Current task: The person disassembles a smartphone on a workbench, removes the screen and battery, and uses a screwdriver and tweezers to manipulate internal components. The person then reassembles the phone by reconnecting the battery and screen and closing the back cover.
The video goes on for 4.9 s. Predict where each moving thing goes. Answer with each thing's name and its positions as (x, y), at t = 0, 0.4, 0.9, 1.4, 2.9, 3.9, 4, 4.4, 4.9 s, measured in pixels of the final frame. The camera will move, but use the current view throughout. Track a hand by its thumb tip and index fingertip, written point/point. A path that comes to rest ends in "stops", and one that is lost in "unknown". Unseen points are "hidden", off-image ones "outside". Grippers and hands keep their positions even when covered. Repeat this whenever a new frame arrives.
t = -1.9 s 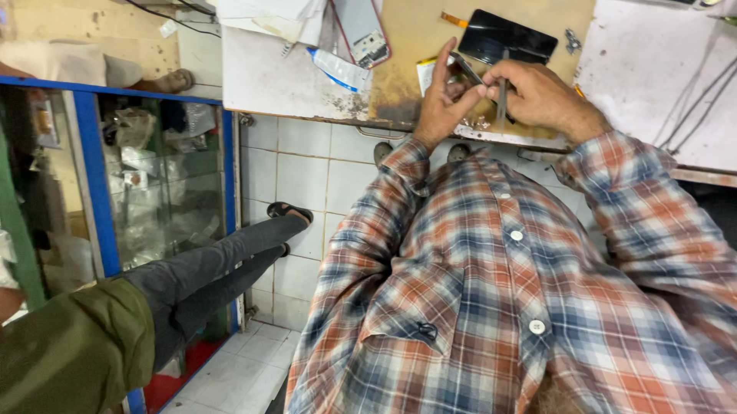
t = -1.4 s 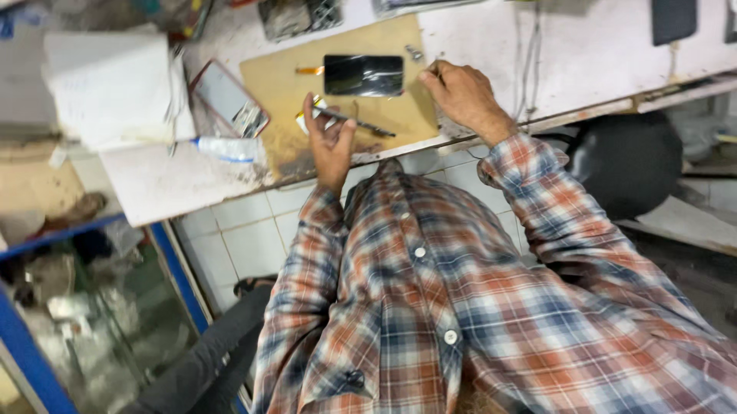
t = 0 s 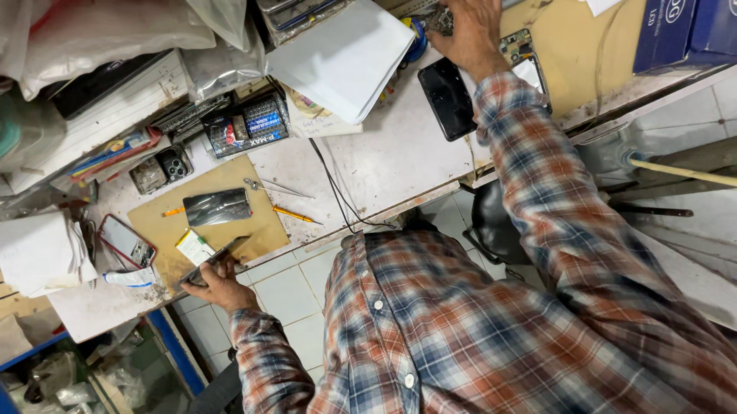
smartphone body with metal midframe: (214, 261) (208, 261) (213, 261) (219, 252) (230, 240) (182, 257) (186, 266) (195, 260) (219, 244)
stack of white papers: (39, 253) (39, 253) (39, 253) (39, 253) (39, 253) (39, 253) (39, 253) (119, 190) (139, 184)
left hand: (202, 267)/(183, 282) (201, 265)/(181, 281) (206, 264)/(188, 278) (211, 258)/(187, 270) (216, 248)/(195, 258) (170, 267)/(152, 259) (168, 273)/(150, 263) (178, 267)/(165, 255) (200, 250)/(189, 233)
right hand: (434, 37)/(444, 2) (443, 52)/(450, 19) unknown

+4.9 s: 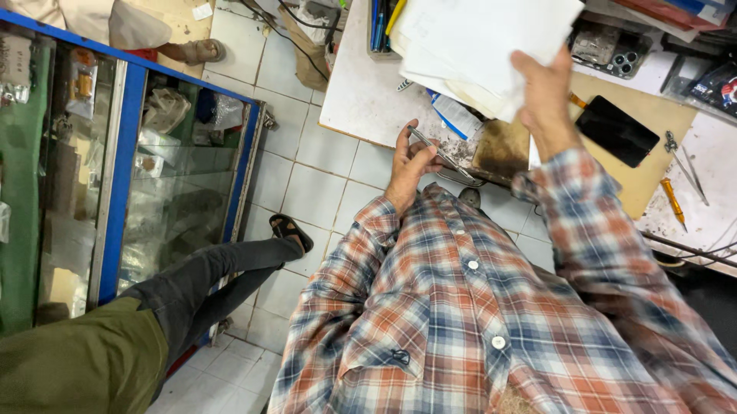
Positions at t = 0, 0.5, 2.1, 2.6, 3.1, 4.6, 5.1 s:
smartphone body with metal midframe: (444, 158) (507, 157) (513, 162) (465, 139) (379, 114) (584, 147) (583, 136)
stack of white papers: (484, 48) (694, 147) hidden hidden hidden hidden hidden
thin metal pry tool: hidden hidden hidden hidden hidden (682, 175) (664, 169)
left hand: (431, 150)/(414, 123) (502, 147)/(496, 119) (502, 154)/(484, 122) (453, 133)/(439, 101) (365, 108)/(349, 84) (580, 145)/(550, 108) (587, 141)/(549, 109)
right hand: (515, 59)/(529, 33) (673, 193)/(684, 171) unknown

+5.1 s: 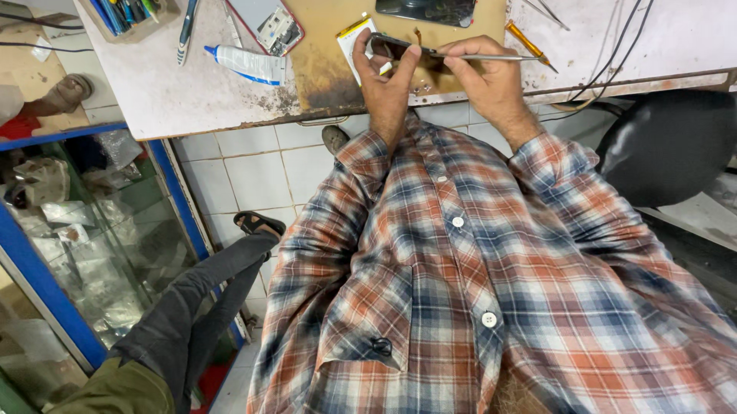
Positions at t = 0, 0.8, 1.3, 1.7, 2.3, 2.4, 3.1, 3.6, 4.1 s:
thin metal pry tool: (493, 58) (466, 82) (472, 61) (488, 37) (491, 41) (487, 61) (473, 77) (489, 42) (496, 36)
right hand: (451, 59)/(452, 53) (439, 69)/(440, 67) (437, 62)/(440, 61) (441, 58)/(443, 53) (444, 58)/(445, 52) (448, 62)/(450, 60) (442, 66)/(441, 66) (441, 62)/(443, 55) (447, 59)/(448, 53)

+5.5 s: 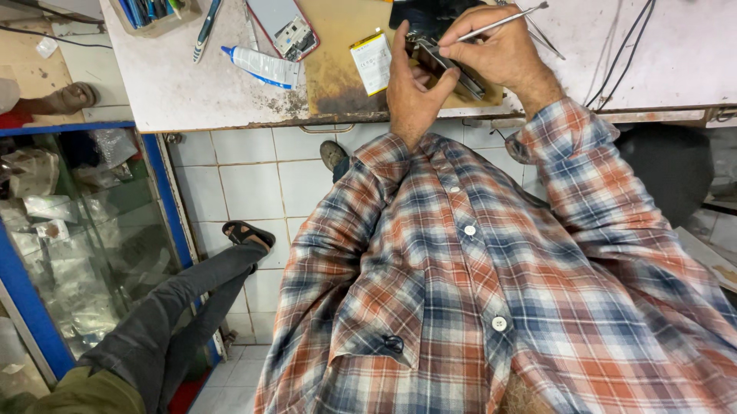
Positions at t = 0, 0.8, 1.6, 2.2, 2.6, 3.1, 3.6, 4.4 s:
smartphone body with metal midframe: (444, 64) (440, 60) (444, 66) (436, 61) (438, 58) (439, 56) (420, 63) (410, 61)
thin metal pry tool: (495, 24) (499, 54) (501, 24) (502, 64) (494, 66) (488, 82) (470, 45) (486, 66)
left hand: (455, 72)/(400, 24) (452, 61)/(410, 19) (452, 65)/(408, 20) (442, 63)/(404, 20) (445, 69)/(408, 20) (441, 54)/(400, 15) (415, 66)/(374, 27) (410, 62)/(364, 30)
right hand: (441, 52)/(445, 43) (451, 52)/(450, 50) (448, 53)/(451, 49) (453, 59)/(456, 59) (454, 66)/(456, 66) (463, 66)/(468, 69) (440, 66)/(443, 60) (452, 78)/(452, 73)

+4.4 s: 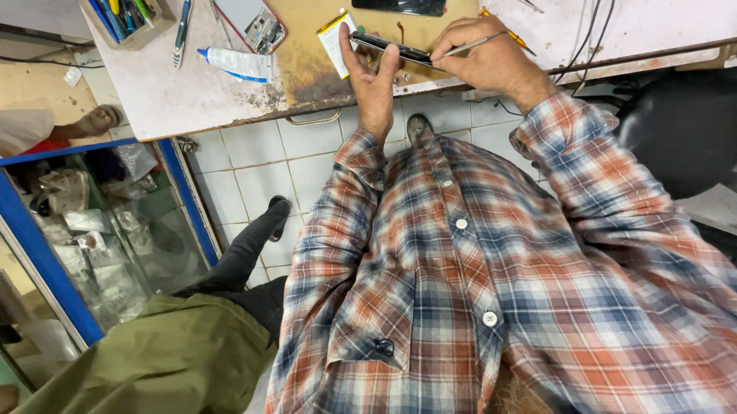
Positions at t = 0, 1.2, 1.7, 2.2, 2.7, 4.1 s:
smartphone body with metal midframe: (394, 49) (389, 57) (389, 57) (371, 47) (370, 34) (368, 51)
thin metal pry tool: (472, 45) (469, 32) (505, 73) (536, 8) hidden outside
left hand: (394, 51)/(344, 23) (401, 63)/(338, 30) (400, 60)/(337, 32) (360, 48)/(350, 34) (348, 41)/(364, 33) (330, 75)/(363, 50)
right hand: (437, 62)/(437, 58) (443, 69)/(442, 61) (466, 71)/(466, 72) (531, 9)/(536, 4) (520, 3)/outside (355, 67)/outside

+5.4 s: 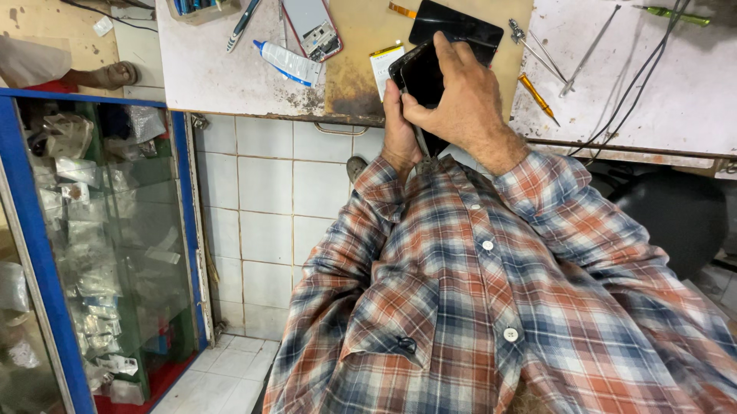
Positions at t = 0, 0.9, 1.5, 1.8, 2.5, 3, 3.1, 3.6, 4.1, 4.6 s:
smartphone body with metal midframe: (421, 94) (416, 97) (420, 94) (421, 96) (424, 95) (425, 104) (426, 104) (423, 106) (406, 93) (413, 86)
old display panel with silver back and orange flex cable: (421, 78) (417, 81) (453, 97) (462, 83) (476, 76) (479, 96) (480, 97) (474, 97) (463, 78) (468, 67)
left hand: (387, 82)/(428, 69) (381, 75)/(423, 61) (379, 70)/(427, 60) (383, 69)/(431, 60) (382, 69)/(435, 63) (386, 78)/(438, 72) (386, 77)/(439, 72) (386, 79)/(440, 75) (363, 73)/(416, 59) (370, 70)/(424, 53)
right hand: (411, 101)/(444, 35) (401, 99)/(439, 38) (440, 68)/(440, 39) (466, 53)/(457, 61) (478, 69)/(473, 44) (484, 77)/(484, 40) (486, 76)/(487, 37) (491, 73)/(481, 55) (464, 124)/(465, 107) (458, 111)/(464, 99)

